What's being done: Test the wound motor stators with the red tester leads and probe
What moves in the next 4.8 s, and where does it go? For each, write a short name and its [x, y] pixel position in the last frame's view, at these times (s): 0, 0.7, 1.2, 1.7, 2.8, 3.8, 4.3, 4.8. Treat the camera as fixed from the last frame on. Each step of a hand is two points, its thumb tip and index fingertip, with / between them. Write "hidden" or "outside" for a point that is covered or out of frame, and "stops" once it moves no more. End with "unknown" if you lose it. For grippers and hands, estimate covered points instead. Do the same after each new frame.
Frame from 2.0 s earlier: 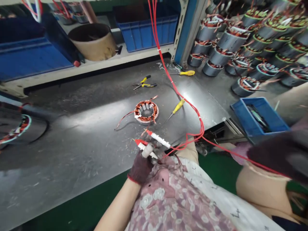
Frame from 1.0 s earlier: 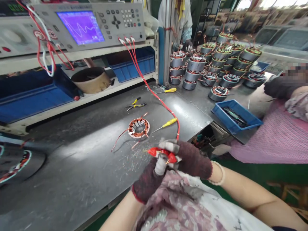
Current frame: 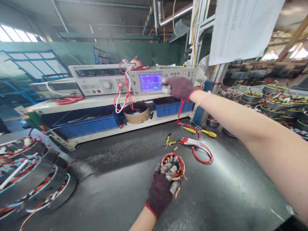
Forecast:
small copper-wound stator: [173, 167] [174, 166] [174, 166] [174, 166] [174, 166] [174, 166] [206, 161] [243, 157]
long red test probe: [141, 66] [137, 68] [181, 136] [229, 210] [232, 211] outside [181, 228] [157, 203]
single red alligator clip lead: hidden hidden hidden [154, 188] [125, 202] [192, 214] [175, 186] [162, 166]
left hand: [173, 181]/[176, 169] [153, 167]/[150, 155] [111, 118]/[131, 111] [121, 213]/[122, 178] [137, 221]/[132, 209] outside unknown
right hand: [157, 85]/[157, 76] [140, 61]/[143, 64] unknown

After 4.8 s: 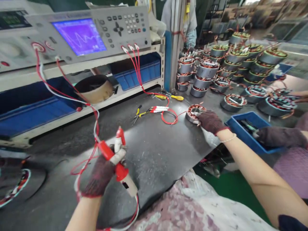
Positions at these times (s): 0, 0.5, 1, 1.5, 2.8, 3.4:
bunch of red test leads with clips: [159, 110] [162, 108] outside [82, 8] stops
small copper-wound stator: [196, 114] [202, 99] stops
long red test probe: [118, 168] [117, 147] [119, 144] [122, 145] [123, 143] [120, 145]
single red alligator clip lead: [119, 139] [126, 134] [127, 134] [128, 135] [127, 134] [126, 133]
yellow screwdriver: [177, 98] [177, 98] [177, 98] [177, 98] hidden [170, 102]
left hand: [128, 152]/[122, 153] [126, 140]/[122, 138] [125, 142]/[122, 137] [126, 143]/[123, 136] [127, 145]/[124, 136] [126, 141]/[122, 136]
right hand: [196, 121]/[194, 116] [167, 106]/[165, 103] outside [113, 75]/[109, 75] [49, 92]/[35, 89] [169, 102]/[169, 99]

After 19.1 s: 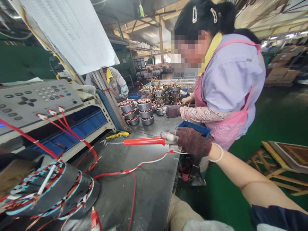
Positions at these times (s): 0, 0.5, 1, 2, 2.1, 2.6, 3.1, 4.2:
long red test probe: [150, 141] [130, 208] [131, 181] [128, 188] [127, 191] [113, 182] outside outside
right hand: [171, 150]/[162, 139] [160, 214]/[143, 191] [153, 198]/[142, 176] [145, 189]/[134, 179] [147, 190]/[136, 180] [135, 185]/[124, 173] outside/[66, 228] outside

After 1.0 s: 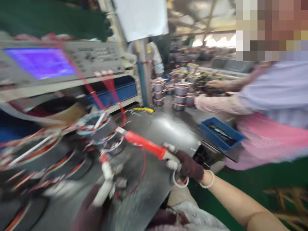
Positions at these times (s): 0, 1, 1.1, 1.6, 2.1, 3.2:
long red test probe: [152, 148] [146, 152] [145, 154] [138, 142] [93, 163] [58, 200]
single red alligator clip lead: hidden [114, 172] [114, 164] [108, 158] [46, 195] outside
right hand: [168, 168]/[161, 148] [159, 159]/[153, 148] [160, 160]/[153, 149] [154, 152]/[148, 139] [121, 167]/[108, 156] [97, 193]/[74, 182]

